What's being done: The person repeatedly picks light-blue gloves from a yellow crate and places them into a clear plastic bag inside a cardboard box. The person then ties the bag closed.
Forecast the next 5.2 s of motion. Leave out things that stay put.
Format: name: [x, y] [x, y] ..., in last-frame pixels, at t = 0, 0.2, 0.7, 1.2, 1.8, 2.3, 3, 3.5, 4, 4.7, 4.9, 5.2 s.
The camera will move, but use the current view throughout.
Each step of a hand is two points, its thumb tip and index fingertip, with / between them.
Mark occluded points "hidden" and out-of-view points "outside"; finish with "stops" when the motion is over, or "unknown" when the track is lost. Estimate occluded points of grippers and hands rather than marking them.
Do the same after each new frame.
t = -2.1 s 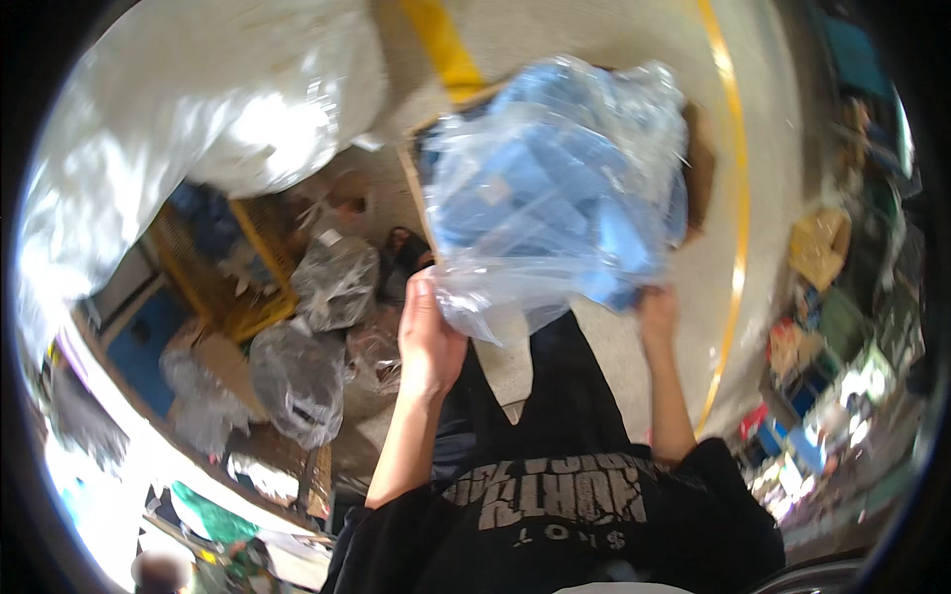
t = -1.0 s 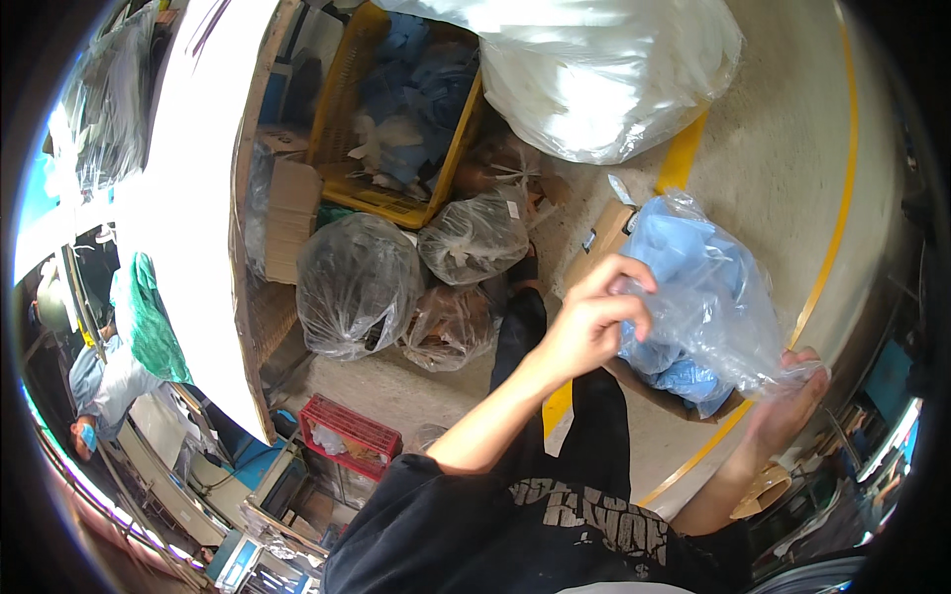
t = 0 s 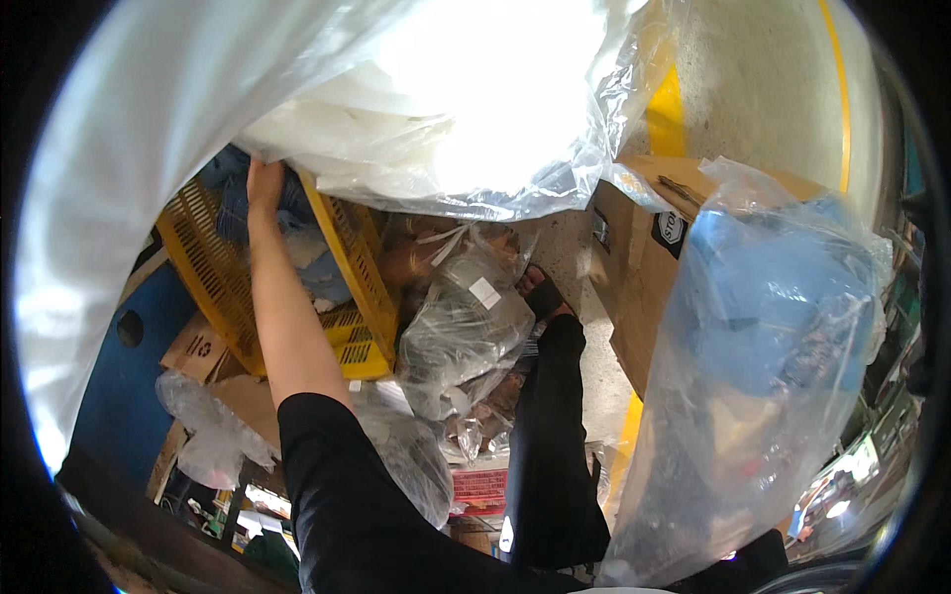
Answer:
clear plastic bag of blue pieces: [750, 364] [769, 359] [763, 360] [760, 348] [751, 321] [821, 418] [703, 397] [851, 457] [832, 370] [823, 346] [817, 354] [829, 505]
tied bundle of wide blue pieces: [253, 166] [256, 178] [264, 162] [270, 197] [265, 403] outside hidden hidden hidden [818, 325] [880, 483] [834, 546]
left hand: [278, 143]/[265, 135] [282, 145]/[266, 136] [282, 159]/[260, 160] [272, 208]/[275, 233] [258, 420]/[273, 450] outside unknown
right hand: [796, 417]/[792, 401] [784, 420]/[779, 405] [781, 417]/[776, 402] [793, 403]/[786, 387] [851, 400]/[850, 377] [884, 435]/[882, 408] unknown

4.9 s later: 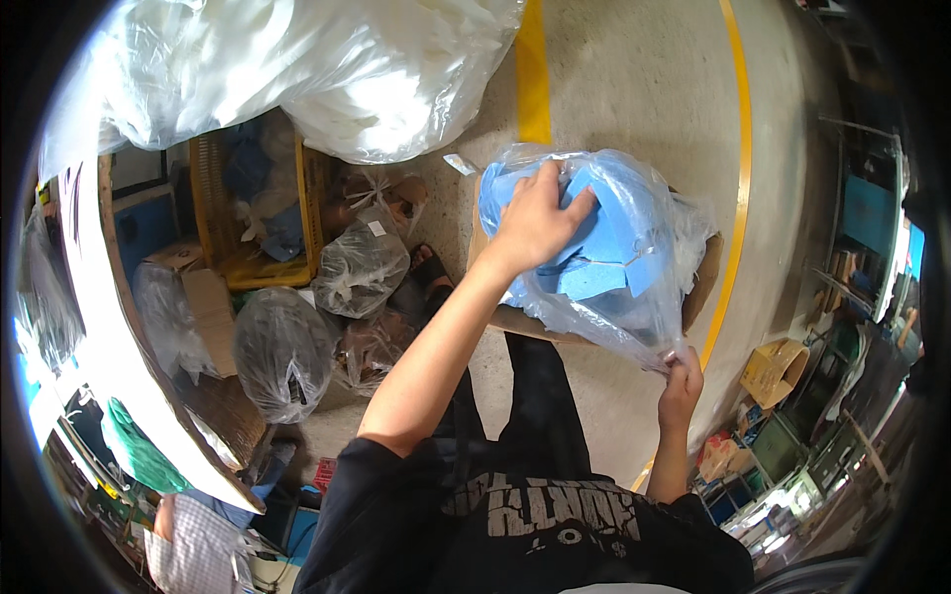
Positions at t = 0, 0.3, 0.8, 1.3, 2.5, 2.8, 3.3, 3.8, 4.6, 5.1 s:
clear plastic bag of blue pieces: [591, 249] [564, 280] [380, 272] [389, 253] [400, 262] [413, 239] [387, 230] [407, 244] [403, 218] [408, 192]
tied bundle of wide blue pieces: [587, 238] [568, 293] [362, 268] hidden hidden hidden hidden hidden hidden hidden
thick stack of blue pieces: [245, 166] [245, 166] [245, 166] [252, 166] [252, 190] [316, 245] [406, 237] [384, 240] [364, 209] hidden
left hand: [588, 202]/[569, 179] [463, 268]/[445, 262] [284, 282]/[285, 268] [245, 196]/[248, 199] [216, 197]/[228, 195] [273, 258]/[280, 254] [391, 247]/[393, 236] [382, 320]/[387, 318] [302, 206]/[312, 213] [308, 202]/[323, 219]
right hand: [681, 357]/[668, 358] [670, 311]/[657, 319] [484, 253]/[491, 274] [428, 260]/[445, 272] [466, 256]/[463, 258] [443, 221]/[429, 220] [452, 218]/[448, 206] [452, 209]/[452, 199] [368, 180]/[379, 173] [290, 110]/[297, 94]

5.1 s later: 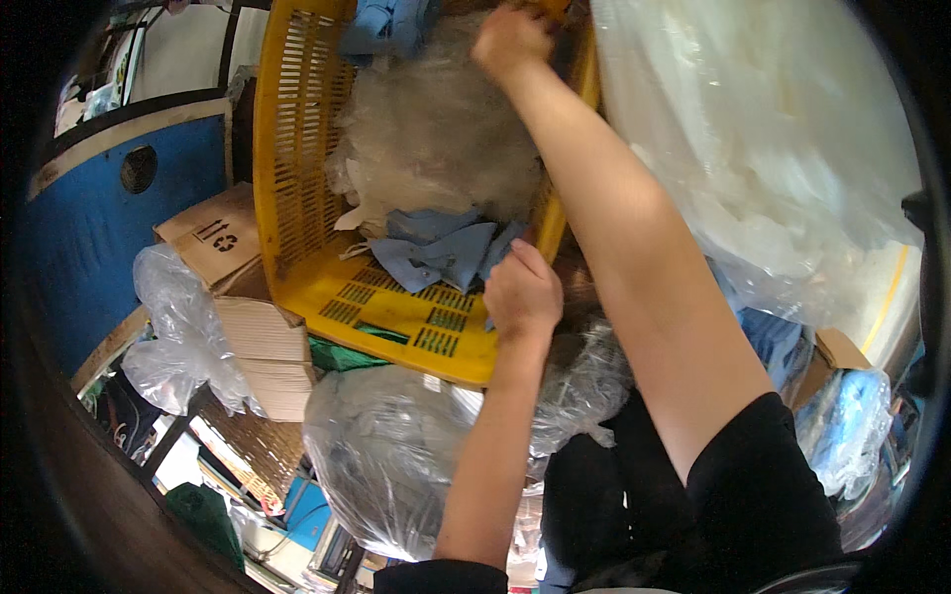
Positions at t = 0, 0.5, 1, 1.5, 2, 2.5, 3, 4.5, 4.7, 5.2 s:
clear plastic bag of blue pieces: [765, 334] [765, 334] [765, 334] [765, 334] [765, 334] [757, 344] [751, 374] [725, 358] [724, 335] [732, 339]
bundle of narrow blue pieces: [389, 25] [374, 36] [338, 119] [658, 553] [845, 457] [735, 398] [736, 360] [717, 351] [724, 334] [722, 334]
small clear bag with white label: hidden hidden hidden hidden [318, 248] [399, 198] stops
left hand: [522, 239]/[531, 271] [560, 261]/[546, 272] [553, 255]/[524, 236] [505, 434]/[534, 416] [263, 342]/[284, 310] [635, 377]/[626, 315] [631, 411]/[672, 354] [648, 412]/[650, 352] [656, 382]/[641, 340] [662, 321]/[657, 305]
right hand: [491, 33]/[513, 11] outside [310, 145]/[311, 119] outside [855, 489]/[866, 469] [753, 405]/[757, 386] [768, 354]/[765, 342] [759, 291]/[780, 271] [797, 315]/[810, 312] [784, 352]/[789, 345]

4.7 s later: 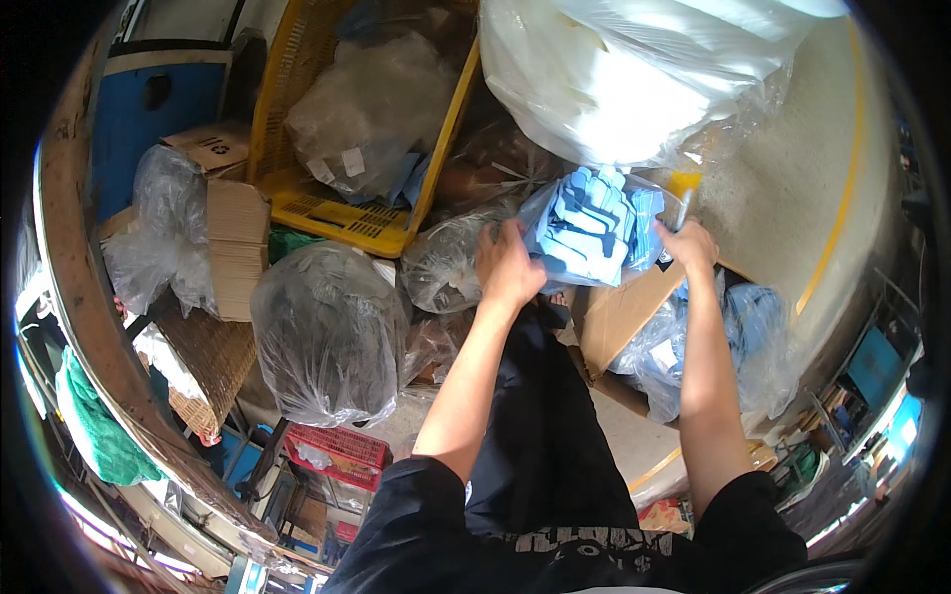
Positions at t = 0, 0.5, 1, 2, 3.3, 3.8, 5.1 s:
clear plastic bag of blue pieces: [594, 230] [602, 233] [587, 258] [758, 544] [728, 490] [735, 476] [725, 445]
bundle of narrow blue pieces: [591, 226] [593, 231] [571, 269] [685, 546] hidden hidden hidden
left hand: [532, 257]/[517, 222] [539, 218]/[536, 207] [511, 250]/[507, 247] [628, 581]/[627, 549] [701, 458]/[702, 440] [689, 454]/[698, 438] [727, 438]/[721, 419]
right hand: [667, 222]/[685, 225] [659, 252]/[666, 251] [620, 282]/[626, 299] [720, 546]/[706, 546] [723, 491]/[715, 486] [700, 480]/[731, 463] [709, 420]/[721, 408]

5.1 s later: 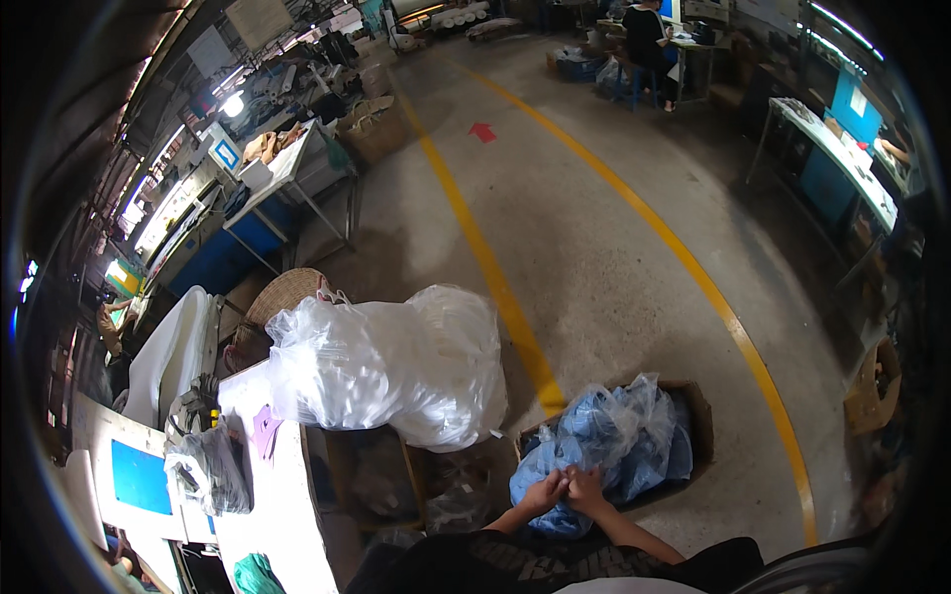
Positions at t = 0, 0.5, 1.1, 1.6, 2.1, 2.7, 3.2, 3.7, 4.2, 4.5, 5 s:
clear plastic bag of blue pieces: [550, 483] [547, 476] [536, 474] [538, 473] [536, 474] [539, 469] [541, 464] [544, 463] [546, 466] [549, 463] [565, 468]
left hand: [567, 479]/[561, 477] [554, 474]/[550, 472] [508, 462]/[528, 460] [545, 474]/[534, 451] [548, 476]/[533, 453] [531, 476]/[525, 459] [531, 477]/[531, 464] [528, 469]/[528, 466] [522, 457]/[521, 460] [519, 456]/[524, 463] [543, 499]/[542, 499]
right hand: [563, 482]/[565, 473] [567, 482]/[568, 475] [543, 463]/[544, 464] [538, 475]/[538, 475] [537, 468]/[544, 471] [532, 467]/[526, 474] [533, 471]/[527, 465] [531, 467]/[534, 462] [531, 473]/[532, 475] [537, 476]/[539, 478] [565, 508]/[569, 505]

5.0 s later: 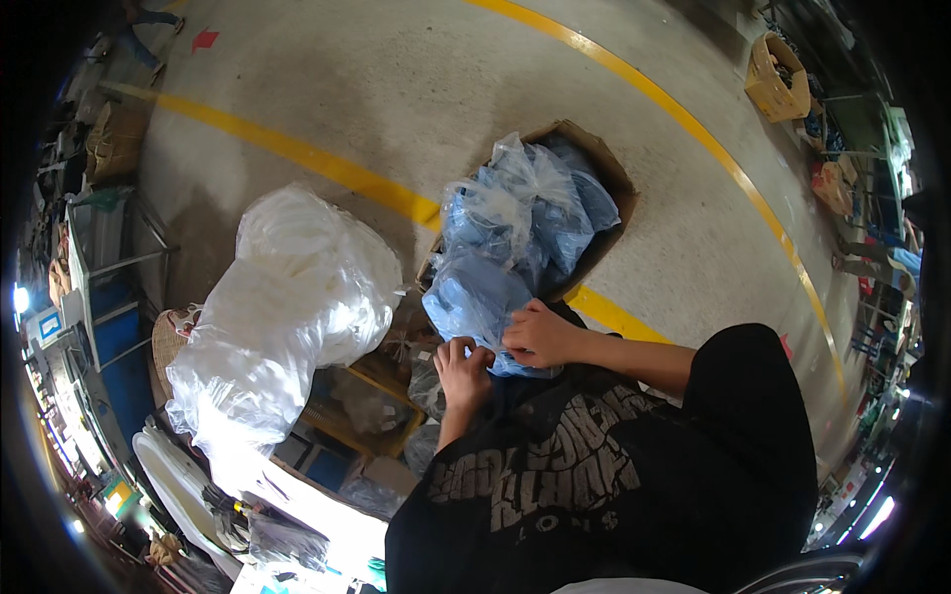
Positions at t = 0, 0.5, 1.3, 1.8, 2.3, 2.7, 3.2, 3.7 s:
clear plastic bag of blue pieces: [483, 312] [483, 312] [477, 318] [463, 317] [459, 313] [461, 317] [464, 313] [463, 306]
left hand: [486, 356]/[486, 356] [478, 337]/[483, 345] [492, 341]/[497, 337] [476, 336]/[478, 332] [458, 332]/[454, 323] [474, 333]/[468, 322] [481, 318]/[474, 311] [482, 315]/[473, 310]
right hand: [514, 356]/[516, 350] [513, 343]/[515, 341] [515, 338]/[517, 336] [490, 337]/[478, 328] [472, 336]/[474, 331] [474, 319]/[473, 318] [485, 317]/[483, 313] [485, 312]/[488, 306]

